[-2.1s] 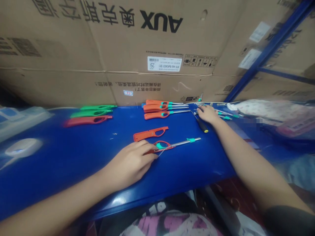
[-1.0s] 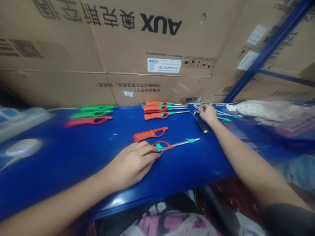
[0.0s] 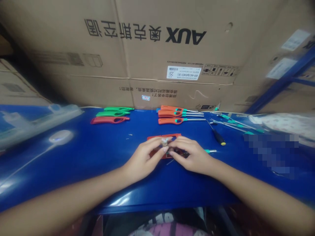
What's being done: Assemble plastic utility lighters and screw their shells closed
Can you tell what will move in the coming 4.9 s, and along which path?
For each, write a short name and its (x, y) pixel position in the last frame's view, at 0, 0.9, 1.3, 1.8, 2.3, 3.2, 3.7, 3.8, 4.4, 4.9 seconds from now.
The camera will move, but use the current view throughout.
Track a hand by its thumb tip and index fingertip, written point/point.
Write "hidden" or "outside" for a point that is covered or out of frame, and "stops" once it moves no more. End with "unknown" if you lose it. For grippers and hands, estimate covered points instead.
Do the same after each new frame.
small clear lighter fuel tank: (166, 141) (162, 150) (162, 149) (160, 148) (162, 151) (162, 150) (161, 148) (162, 147) (160, 148) (161, 150)
left hand: (168, 149)/(173, 144) (165, 154)/(163, 155) (166, 154)/(165, 150) (166, 151)/(163, 148) (167, 155)/(163, 153) (168, 150)/(169, 152) (168, 149)/(167, 147) (167, 150)/(166, 147) (167, 151)/(167, 147) (167, 152)/(168, 149)

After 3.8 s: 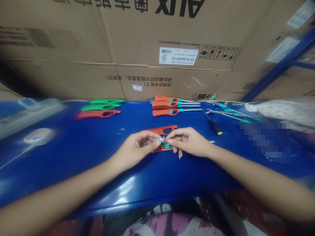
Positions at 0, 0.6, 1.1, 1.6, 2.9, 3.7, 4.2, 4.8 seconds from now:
left hand: (162, 144)/(161, 140) (162, 145)/(162, 141) (162, 146)/(163, 143) (163, 147)/(164, 144) stops

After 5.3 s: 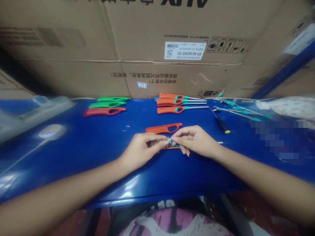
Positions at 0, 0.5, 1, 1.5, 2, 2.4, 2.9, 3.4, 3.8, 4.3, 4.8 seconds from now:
left hand: (167, 142)/(170, 141) (167, 142)/(170, 140) (168, 143)/(171, 143) (163, 146)/(165, 145) (164, 147)/(163, 147) (161, 145)/(164, 146) (158, 148)/(162, 147) (156, 146)/(161, 146) stops
right hand: (171, 139)/(172, 143) (171, 139)/(174, 142) (170, 140)/(173, 143) (172, 139)/(173, 142) (177, 144)/(172, 142) (176, 146)/(171, 144) (180, 147)/(172, 145) (178, 145)/(172, 145) (177, 145)/(172, 144) (176, 150)/(168, 149) (177, 155)/(169, 147)

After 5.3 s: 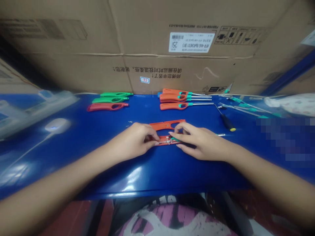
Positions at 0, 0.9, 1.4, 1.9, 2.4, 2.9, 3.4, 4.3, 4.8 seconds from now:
right hand: (180, 147)/(170, 137) (173, 138)/(170, 136) (174, 138)/(170, 136) (174, 138)/(171, 137) (174, 144)/(170, 142) (176, 144)/(170, 141) (178, 148)/(167, 139) (180, 148)/(167, 140) (182, 137)/(168, 130)

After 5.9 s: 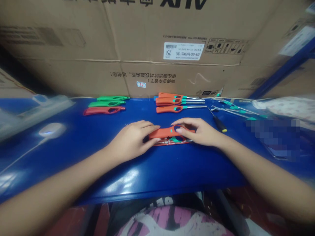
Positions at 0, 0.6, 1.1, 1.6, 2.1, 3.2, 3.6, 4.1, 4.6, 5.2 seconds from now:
orange lighter body with metal nozzle: (169, 142) (170, 144) (170, 144) (169, 143) (169, 139) (170, 127) (170, 136) (169, 144) (168, 136) (167, 133)
orange lighter shell half: (166, 132) (167, 140) (167, 140) (167, 140) (167, 137) (168, 129) (168, 136) (167, 144) (167, 136) (165, 133)
left hand: (159, 138)/(161, 129) (157, 146)/(158, 139) (157, 146)/(159, 140) (155, 147)/(158, 140) (161, 143)/(161, 139) (159, 130)/(157, 133) (162, 143)/(165, 132) (165, 152)/(165, 145) (160, 143)/(160, 136) (159, 139)/(158, 136)
right hand: (177, 132)/(173, 126) (174, 146)/(171, 138) (177, 145)/(169, 137) (176, 145)/(171, 138) (177, 139)/(177, 138) (184, 128)/(185, 127) (178, 131)/(185, 140) (175, 147)/(168, 144) (182, 135)/(178, 134) (176, 135)/(174, 127)

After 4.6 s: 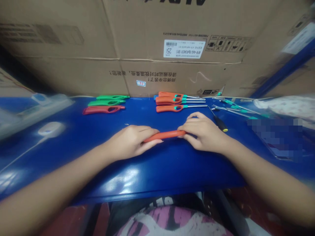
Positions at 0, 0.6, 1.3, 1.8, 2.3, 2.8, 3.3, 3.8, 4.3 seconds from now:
orange lighter body with metal nozzle: (168, 135) (167, 132) (163, 125) (161, 132) (161, 135) (163, 132) (165, 135) (166, 138) (172, 141)
orange lighter shell half: (166, 136) (165, 132) (161, 126) (159, 132) (159, 135) (161, 133) (163, 134) (163, 138) (169, 140)
black and yellow screwdriver: (220, 123) (220, 123) (220, 123) (220, 123) (220, 123) (220, 123) (220, 123) (218, 118) (195, 90)
left hand: (160, 143)/(160, 136) (159, 139)/(157, 135) (156, 133)/(156, 130) (160, 138)/(156, 142) (162, 141)/(156, 147) (160, 139)/(160, 136) (157, 138)/(158, 132) (148, 143)/(155, 137) (157, 148)/(161, 141)
right hand: (183, 134)/(178, 134) (176, 135)/(174, 127) (187, 121)/(184, 121) (184, 129)/(178, 128) (186, 132)/(177, 133) (180, 131)/(178, 131) (183, 134)/(185, 133) (212, 122)/(218, 119) (183, 93)/(186, 93)

